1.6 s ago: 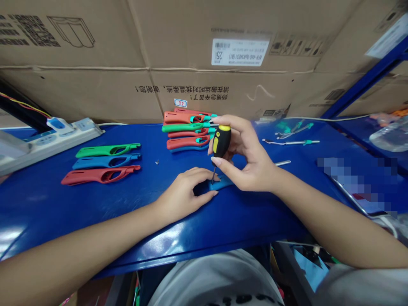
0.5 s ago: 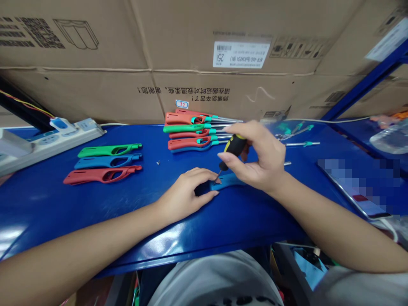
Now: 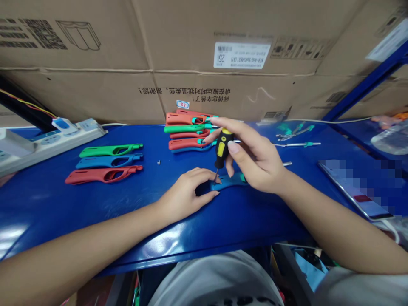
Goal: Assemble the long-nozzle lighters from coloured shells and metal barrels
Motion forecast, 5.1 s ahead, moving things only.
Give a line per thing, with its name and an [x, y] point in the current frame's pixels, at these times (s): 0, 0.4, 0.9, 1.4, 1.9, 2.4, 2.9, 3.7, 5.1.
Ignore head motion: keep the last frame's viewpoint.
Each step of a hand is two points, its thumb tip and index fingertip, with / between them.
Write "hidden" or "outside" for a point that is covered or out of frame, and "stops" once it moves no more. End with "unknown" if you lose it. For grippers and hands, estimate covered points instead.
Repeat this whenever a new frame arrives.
black and yellow screwdriver: [222, 150] [225, 149] [232, 153] [226, 149] [235, 151] [227, 150] [226, 150] [232, 154] [232, 153]
right hand: [231, 148]/[212, 126] [226, 146]/[213, 115] [215, 162]/[215, 134] [235, 142]/[214, 121] [221, 155]/[221, 134] [238, 140]/[215, 127] [228, 142]/[218, 128] [227, 149]/[219, 135] [223, 148]/[221, 136]

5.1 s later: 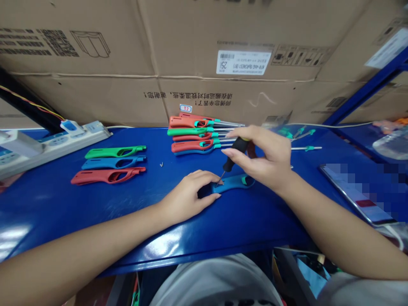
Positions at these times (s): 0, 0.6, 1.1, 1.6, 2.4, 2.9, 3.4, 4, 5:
black and yellow screwdriver: [234, 156] [225, 154] [232, 158] [224, 153] [224, 156] [224, 157] [225, 158] [229, 159] [224, 162]
right hand: [226, 151]/[224, 140] [227, 148]/[216, 135] [226, 159]/[218, 144] [230, 143]/[213, 129] [228, 153]/[212, 139] [231, 154]/[210, 139] [225, 157]/[215, 142] [220, 167]/[216, 150] [224, 163]/[210, 152]

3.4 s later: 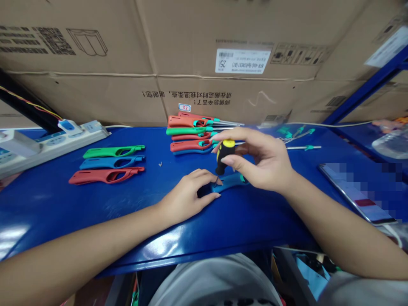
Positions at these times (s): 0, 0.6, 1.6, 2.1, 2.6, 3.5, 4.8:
black and yellow screwdriver: [224, 157] [228, 158] [223, 161] [223, 161] [224, 158] [263, 127] [255, 139]
blue long-nozzle lighter: [228, 182] [228, 182] [228, 184] [228, 184] [228, 183] [231, 181] [202, 110]
left hand: [220, 194]/[222, 187] [221, 195]/[224, 186] [220, 194]/[222, 187] [220, 194]/[222, 187] [220, 194]/[223, 186] [206, 194]/[218, 180] [187, 112]/[194, 109]
right hand: [223, 156]/[213, 141] [218, 167]/[214, 149] [222, 162]/[208, 152] [217, 166]/[207, 153] [221, 159]/[209, 144] [252, 119]/[254, 104] [261, 146]/[252, 143]

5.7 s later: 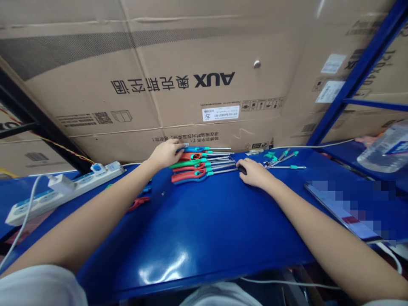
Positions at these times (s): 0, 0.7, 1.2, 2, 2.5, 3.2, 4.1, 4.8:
green lighter shell half: hidden [127, 185] [128, 184] [153, 162] [197, 202] [200, 189] [205, 196] [204, 196]
green lighter shell half: hidden [127, 188] [128, 187] [154, 164] [196, 209] [198, 198] [204, 212] [202, 210]
left hand: [182, 150]/[185, 147] [128, 185]/[140, 180] [144, 173]/[143, 169] [157, 163]/[160, 159] [197, 204]/[206, 192] [197, 206]/[198, 185] [205, 216]/[208, 200] [199, 217]/[206, 209]
right hand: [242, 173]/[237, 168] [240, 171]/[237, 169] [238, 167]/[236, 168] [229, 167]/[224, 167] [210, 211]/[209, 209] [216, 184]/[219, 186] [222, 204]/[235, 202] [217, 204]/[217, 202]

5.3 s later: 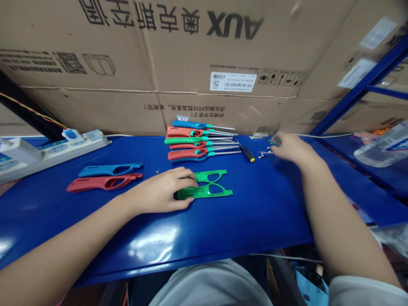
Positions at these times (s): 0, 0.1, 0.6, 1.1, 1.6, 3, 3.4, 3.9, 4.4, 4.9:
metal barrel with green collar and wires: [282, 151] [280, 151] [280, 149] [265, 145] [224, 179] [228, 194] [229, 194] [230, 197] stops
left hand: [191, 198]/[199, 191] [189, 199]/[198, 191] [190, 199]/[197, 190] [187, 201]/[191, 193] [194, 165]/[197, 173] [196, 193]/[199, 193] [198, 195]/[201, 196] [199, 195]/[201, 197] [200, 197]/[202, 198] [198, 197]/[197, 201]
right hand: [273, 148]/[271, 144] [279, 152]/[280, 148] [279, 151]/[280, 149] [250, 148]/[252, 148] [220, 185]/[222, 182] [232, 194]/[232, 199] [235, 193]/[241, 201] [235, 195]/[243, 203] [235, 197]/[242, 206] [234, 195]/[238, 201]

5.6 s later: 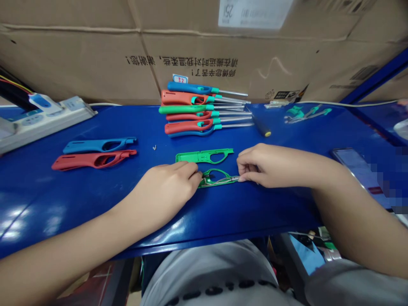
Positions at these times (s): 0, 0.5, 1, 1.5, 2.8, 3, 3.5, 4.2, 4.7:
metal barrel with green collar and wires: [238, 178] [238, 178] [232, 178] [225, 179] [229, 175] [233, 174] [232, 172] stops
left hand: [193, 179]/[192, 182] [192, 183]/[197, 177] [201, 186]/[206, 175] [204, 188]/[209, 178] [205, 183]/[211, 178] [200, 183]/[207, 178] [198, 189]/[214, 177] [194, 186]/[212, 182] [195, 186]/[210, 183]
right hand: [242, 177]/[249, 181] [242, 177]/[249, 182] [228, 175]/[225, 170] [220, 175]/[221, 175] [221, 172]/[225, 172] [223, 180]/[221, 175] [228, 177]/[229, 175] [230, 184]/[231, 181] [225, 173]/[229, 172]

